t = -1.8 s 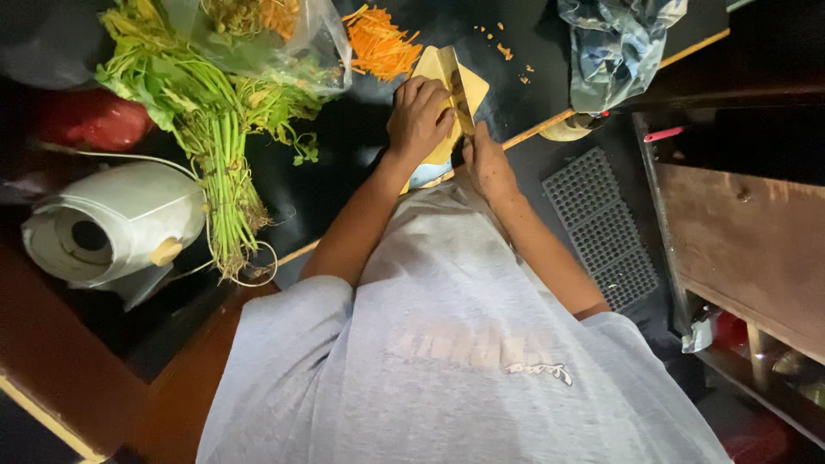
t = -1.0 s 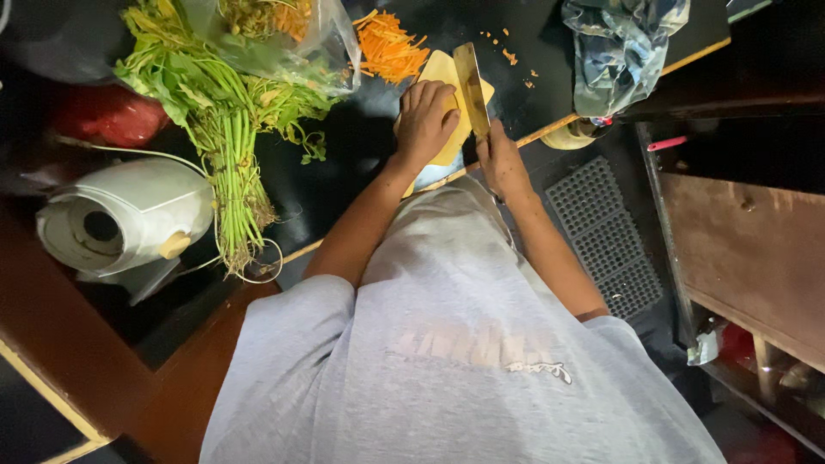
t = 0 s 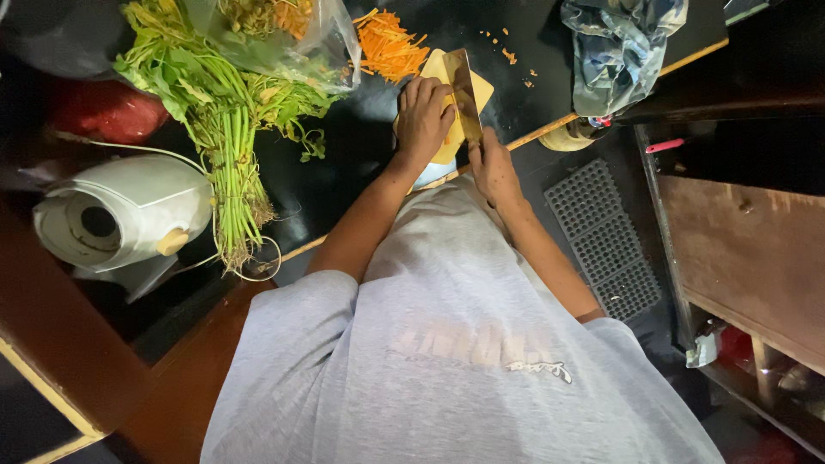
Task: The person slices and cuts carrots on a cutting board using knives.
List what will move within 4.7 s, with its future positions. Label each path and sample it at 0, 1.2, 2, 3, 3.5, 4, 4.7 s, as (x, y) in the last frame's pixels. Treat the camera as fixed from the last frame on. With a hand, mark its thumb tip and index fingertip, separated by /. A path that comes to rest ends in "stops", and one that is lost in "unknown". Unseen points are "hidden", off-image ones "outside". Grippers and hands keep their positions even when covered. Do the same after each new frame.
steel cleaver with black handle: (464, 97) (458, 93) (453, 95) (449, 95) (475, 64) (520, 90) (522, 108)
right hand: (472, 143)/(479, 142) (469, 142)/(476, 138) (467, 149)/(475, 142) (463, 151)/(468, 141) (474, 117)/(477, 105) (508, 137)/(507, 134) (512, 151)/(512, 150)

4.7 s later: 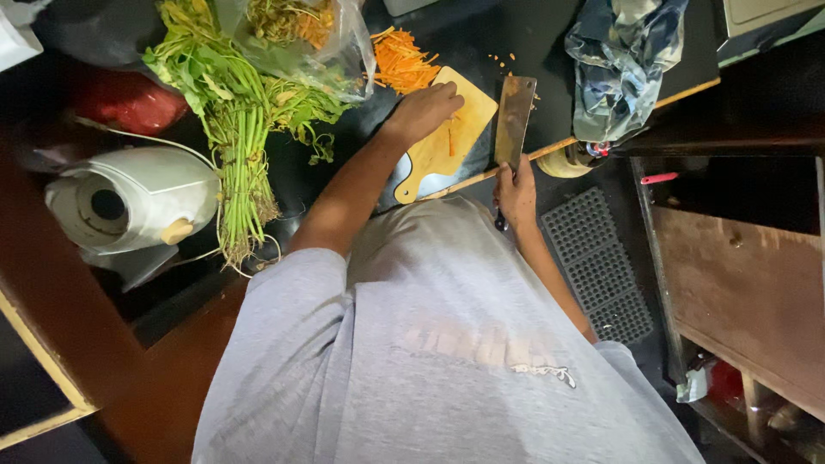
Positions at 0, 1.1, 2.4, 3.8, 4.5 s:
steel cleaver with black handle: (513, 124) (511, 128) (499, 123) (461, 123) (460, 119)
left hand: (448, 115)/(451, 109) (424, 117)/(413, 113) (450, 139)/(448, 139) (453, 137)/(450, 122) (454, 139)/(451, 124)
right hand: (503, 165)/(503, 163) (502, 167)/(502, 167) (493, 166)/(495, 164) (463, 168)/(470, 164) (461, 168)/(469, 162)

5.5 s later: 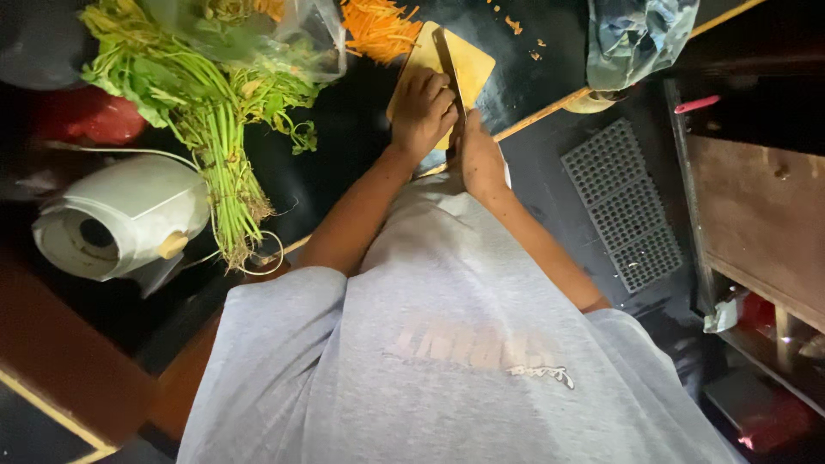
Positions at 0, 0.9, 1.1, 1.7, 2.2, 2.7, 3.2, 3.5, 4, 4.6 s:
steel cleaver with black handle: (451, 72) (500, 53) (487, 64) (475, 79) (467, 76) (462, 75) (457, 46) (486, 54) (506, 54) (509, 64)
left hand: (455, 107)/(450, 97) (443, 64)/(443, 42) (451, 92)/(455, 76) (460, 96)/(457, 71) (459, 94)/(452, 71) (460, 93)/(456, 77) (460, 95)/(457, 80) (457, 88)/(451, 66) (455, 68)/(463, 62) (437, 77)/(444, 56)
right hand: (461, 132)/(466, 131) (493, 115)/(491, 105) (493, 112)/(499, 110) (481, 129)/(488, 124) (478, 127)/(486, 123) (482, 129)/(484, 131) (473, 104)/(479, 99) (490, 112)/(490, 94) (498, 113)/(496, 107) (503, 118)/(501, 113)

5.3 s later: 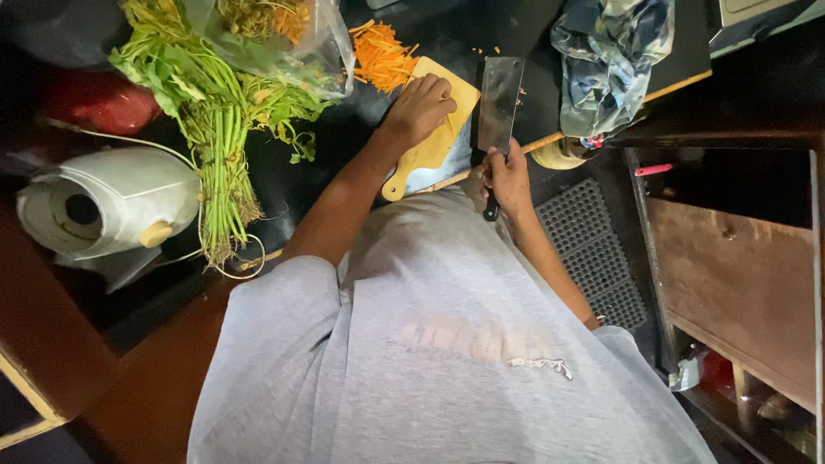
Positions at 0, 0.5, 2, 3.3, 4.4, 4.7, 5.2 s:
steel cleaver with black handle: (498, 106) (503, 108) (505, 110) (505, 118) (473, 116) (449, 118) (437, 111)
left hand: (444, 120)/(449, 111) (445, 98)/(450, 86) (430, 105)/(428, 94) (426, 90)/(421, 85) (428, 120)/(426, 104) (432, 133)/(429, 108) (428, 121)/(427, 105)
right hand: (490, 151)/(488, 147) (493, 150)/(493, 153) (497, 151)/(494, 151) (497, 156)/(494, 155) (474, 162)/(476, 161) (455, 168)/(458, 151) (442, 161)/(449, 144)

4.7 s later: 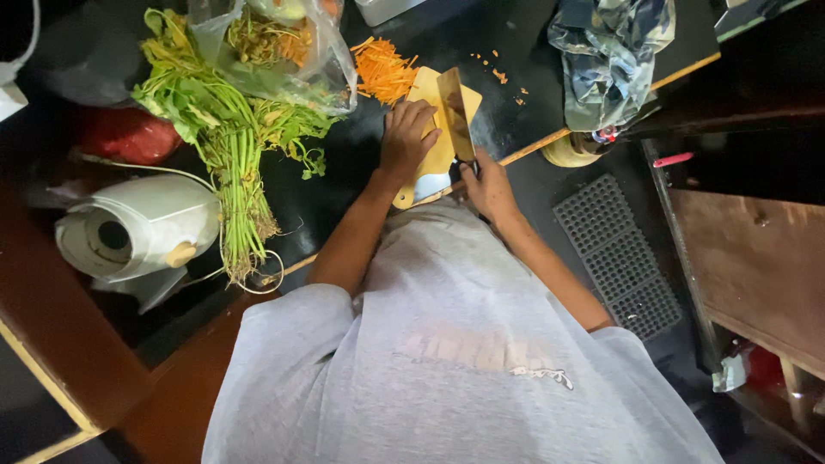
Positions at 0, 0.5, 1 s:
steel cleaver with black handle: (456, 116) (444, 110) (440, 105)
left hand: (440, 132)/(435, 108) (435, 121)/(433, 105) (437, 112)/(435, 101)
right hand: (465, 166)/(467, 149) (452, 160)/(458, 142) (445, 162)/(457, 150)

